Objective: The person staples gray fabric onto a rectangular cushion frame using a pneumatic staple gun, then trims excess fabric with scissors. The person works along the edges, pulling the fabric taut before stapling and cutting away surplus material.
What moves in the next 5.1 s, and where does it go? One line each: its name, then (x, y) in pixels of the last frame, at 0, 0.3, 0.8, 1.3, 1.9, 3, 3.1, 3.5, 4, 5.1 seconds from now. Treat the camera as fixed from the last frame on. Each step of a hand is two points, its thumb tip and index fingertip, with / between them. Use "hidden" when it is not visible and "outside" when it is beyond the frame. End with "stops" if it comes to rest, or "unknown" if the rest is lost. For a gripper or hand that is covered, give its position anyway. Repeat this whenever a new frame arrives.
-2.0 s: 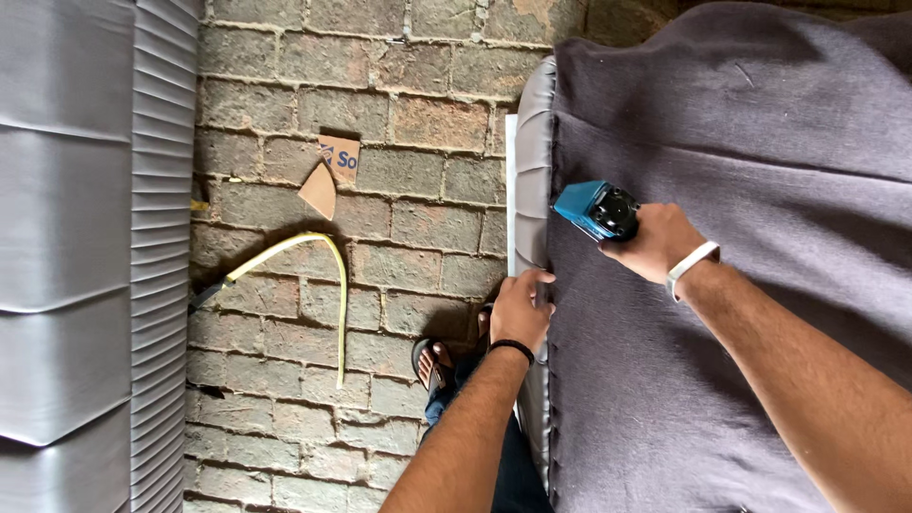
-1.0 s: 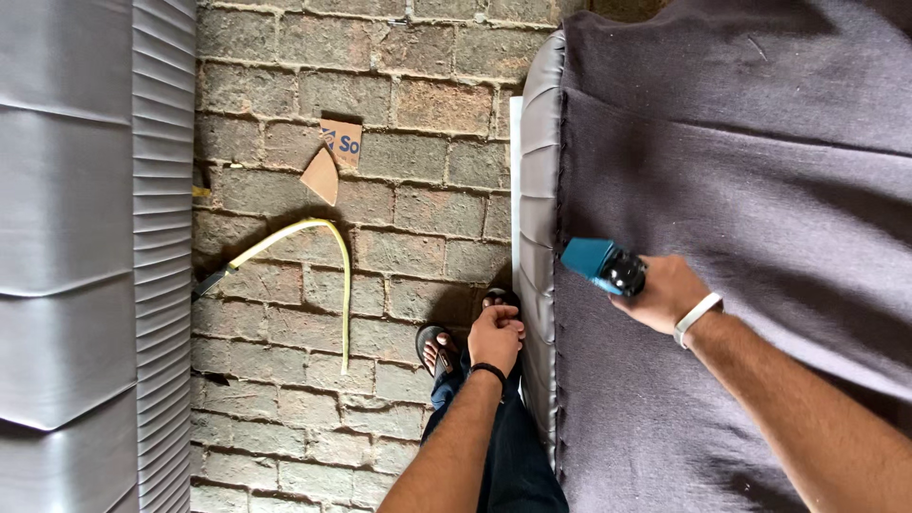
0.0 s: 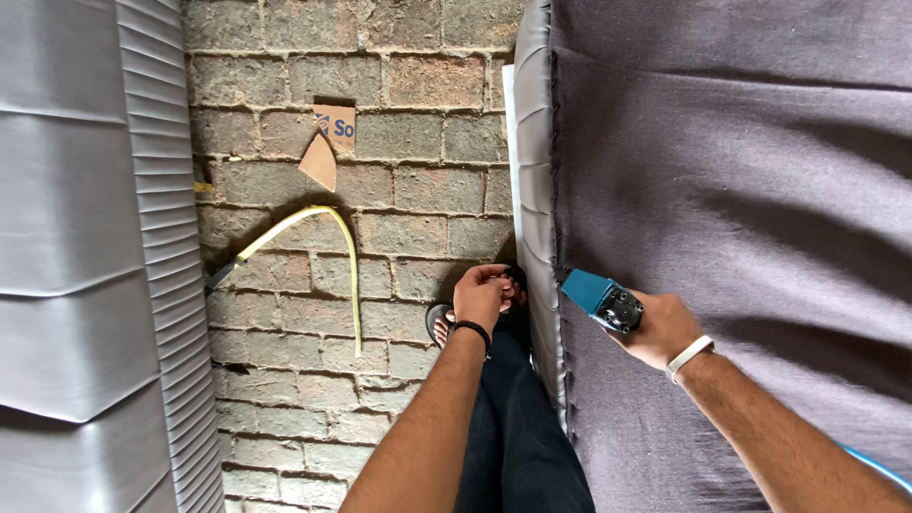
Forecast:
blue pneumatic staple gun: (603, 301) (616, 316) (605, 315) (597, 310) (598, 305) outside outside outside outside hidden
left hand: (503, 282)/(503, 268) (503, 288)/(504, 277) (508, 298)/(510, 285) (500, 298)/(505, 286) (506, 309)/(510, 297) (556, 403)/(575, 393) (661, 482)/(684, 457) outside outside outside
right hand: (612, 328)/(615, 314) (617, 344)/(622, 331) (604, 333)/(611, 322) (606, 342)/(608, 329) (605, 340)/(611, 327) outside outside outside outside unknown

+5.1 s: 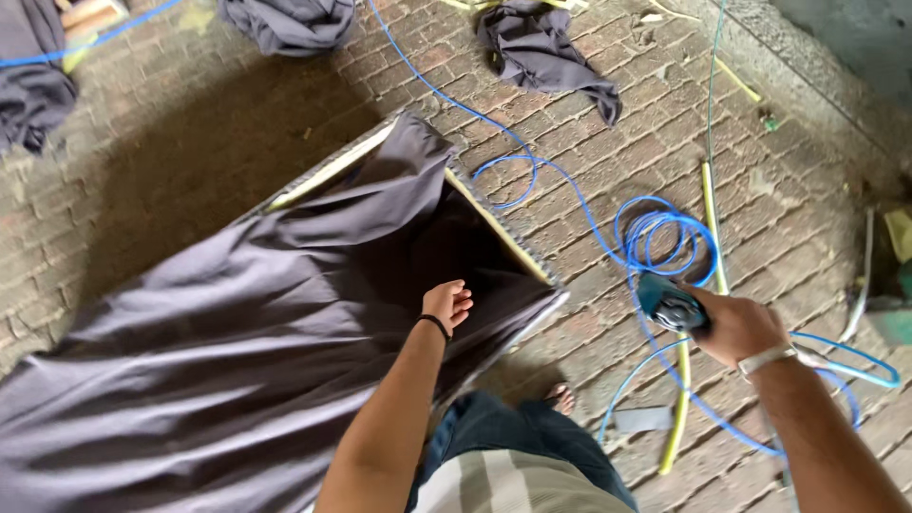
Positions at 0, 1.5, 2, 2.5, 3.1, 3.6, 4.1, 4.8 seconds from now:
blue pneumatic staple gun: (673, 306) outside (286, 30) (310, 124) (313, 133) (268, 94) (299, 93) (292, 122)
large gray fabric sheet: (256, 349) (256, 349) (323, 247) (325, 244) (350, 193) (322, 200) (332, 192) (359, 176)
left hand: (458, 282)/(464, 280) (471, 137)/(465, 140) (433, 127)/(431, 136) (413, 145)/(425, 170) (365, 61)/(368, 70) (357, 100)/(352, 122) (366, 116)/(372, 126) (385, 115)/(389, 117)
right hand: (689, 323)/(680, 283) outside (297, 6)/(282, 7) (314, 111)/(304, 120) (331, 114)/(316, 126) (294, 93)/(276, 103) (316, 78)/(300, 93) (304, 109)/(294, 112)

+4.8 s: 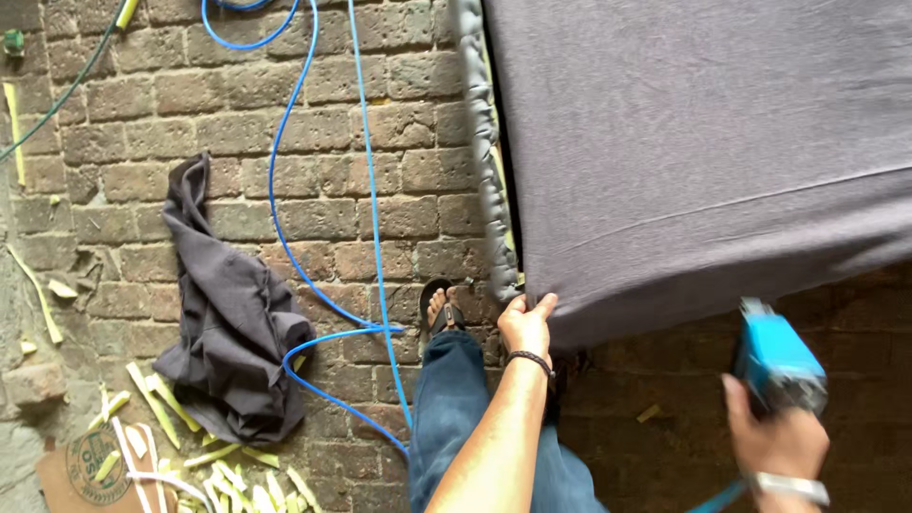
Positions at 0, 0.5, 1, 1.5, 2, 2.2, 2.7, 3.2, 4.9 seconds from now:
blue pneumatic staple gun: (778, 365) (553, 254) (554, 258) (672, 247) (547, 263) (543, 264) (540, 262) (543, 275) (526, 278)
large gray fabric sheet: (698, 157) (686, 137) (697, 129) (677, 130) (651, 133) (635, 135) (635, 136) (636, 148) (672, 20)
left hand: (552, 291)/(545, 288) (561, 318)/(562, 315) (546, 263)/(558, 262) (525, 285)/(519, 284) (516, 281)/(513, 285) (514, 283)/(504, 299) (514, 280)/(498, 294) (504, 282)/(490, 282) outside
right hand: (729, 383)/(758, 390) (540, 287)/(576, 272) (551, 283)/(567, 274) (647, 275)/(675, 263) (551, 284)/(561, 268) (550, 284)/(561, 272) (542, 284)/(554, 272) (546, 300)/(558, 291) (528, 296)/(538, 288)

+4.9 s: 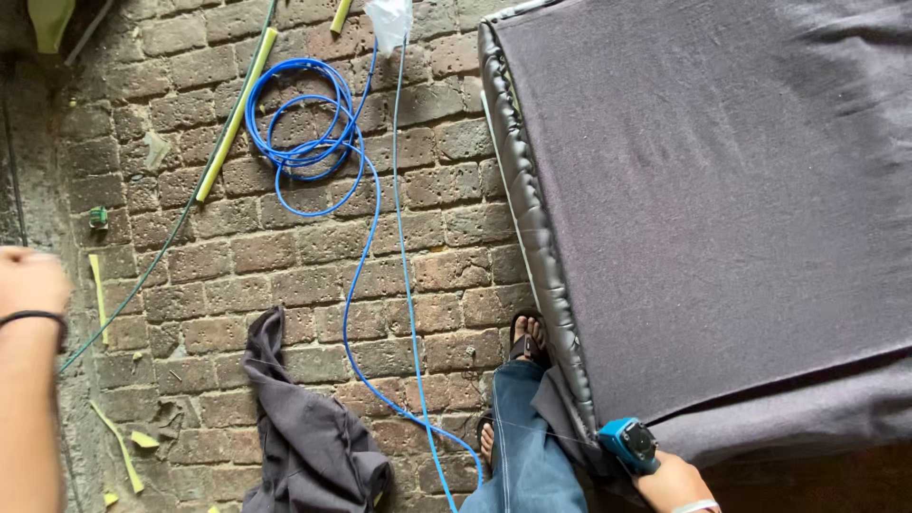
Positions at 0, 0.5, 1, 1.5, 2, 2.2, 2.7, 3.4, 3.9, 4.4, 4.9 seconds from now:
blue pneumatic staple gun: (628, 445) (643, 251) (602, 196) (607, 212) (597, 220) (586, 228) (581, 218) (694, 60) (570, 6) (532, 17) (546, 37)
large gray fabric sheet: (727, 214) (706, 172) (669, 140) (669, 140) (669, 140) (669, 140) (669, 140) (671, 98) (629, 56) (613, 54) (626, 49)
left hand: (114, 252)/(82, 239) (545, 231)/(540, 215) (529, 213)/(525, 204) (530, 212)/(527, 208) (468, 179)/(473, 183) (377, 155)/(378, 162) (258, 236)/(250, 219) (568, 134)/(539, 132) (504, 63)/(502, 81) (506, 66)/(505, 82) (532, 93)/(520, 105)
right hand: (637, 468)/(641, 452) (629, 279)/(644, 274) (588, 215)/(605, 213) (588, 232)/(603, 235) (580, 240)/(595, 244) (570, 248)/(585, 247) (570, 241)/(586, 233) (688, 102)/(706, 90) (567, 28)/(585, 22) (538, 40)/(557, 33) (548, 53)/(564, 49)

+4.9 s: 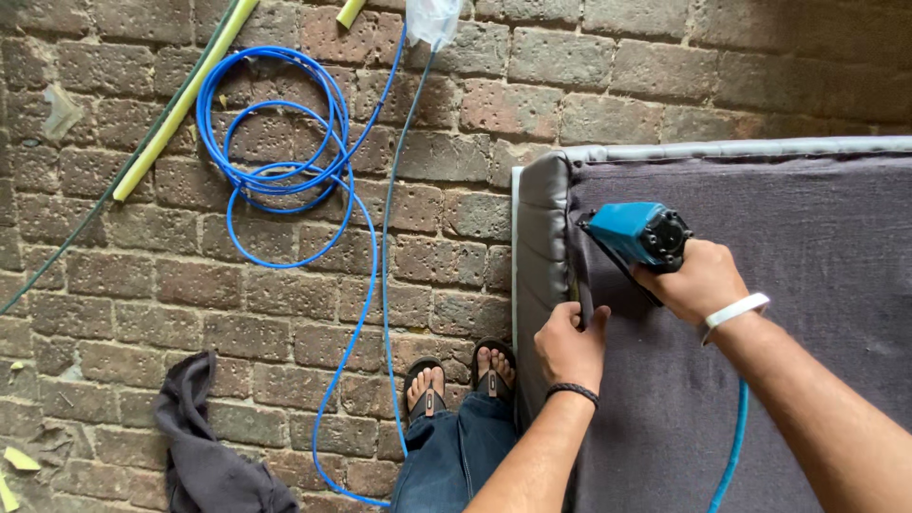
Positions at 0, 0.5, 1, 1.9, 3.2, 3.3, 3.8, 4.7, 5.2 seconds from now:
blue pneumatic staple gun: (640, 237) (624, 254) (630, 280) (619, 335) (609, 421) (615, 422) (618, 445) (608, 512) outside
large gray fabric sheet: (748, 335) (743, 329) (746, 338) (736, 349) (740, 407) (731, 425) (712, 460) (718, 493) outside
left hand: (601, 302)/(578, 302) (570, 299)/(563, 314) (611, 351)/(583, 342) (571, 361)/(567, 385) (582, 451)/(571, 451) (593, 491)/(575, 483) (565, 507)/outside outside outside
right hand: (637, 264)/(657, 259) (628, 287)/(651, 286) (628, 315)/(648, 308) (623, 362)/(640, 357) (617, 451)/(632, 442) (615, 456)/(635, 453) (612, 477)/(631, 473) outside outside

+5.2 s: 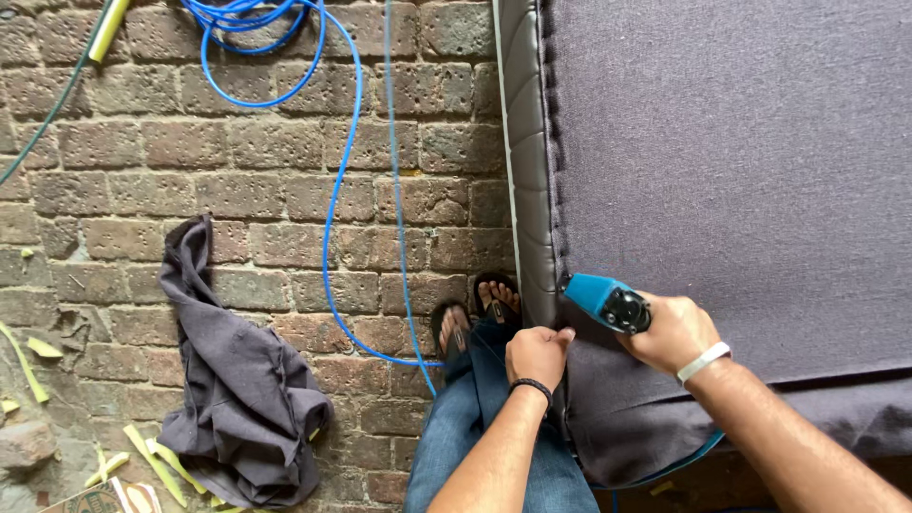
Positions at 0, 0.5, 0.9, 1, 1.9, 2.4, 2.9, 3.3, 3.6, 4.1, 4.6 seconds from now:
blue pneumatic staple gun: (608, 304) (611, 326) (603, 370) (604, 381) (627, 419) (610, 415) (595, 416) (582, 417) (597, 420) (591, 414) (603, 433)
large gray fabric sheet: (741, 214) (735, 270) (816, 298) stops
left hand: (571, 326)/(559, 344) (575, 367)/(562, 366) (547, 379)/(533, 368) (523, 378)/(514, 367) unknown
right hand: (615, 318)/(621, 293) (612, 358)/(629, 349) (607, 391)/(617, 373) (608, 395)/(616, 375) (618, 455)/(632, 422) (602, 451)/(615, 420) (589, 453)/(599, 420) (581, 454)/(591, 416) (590, 454)/(602, 426) (589, 449)/(597, 427) (598, 469)/(611, 455)

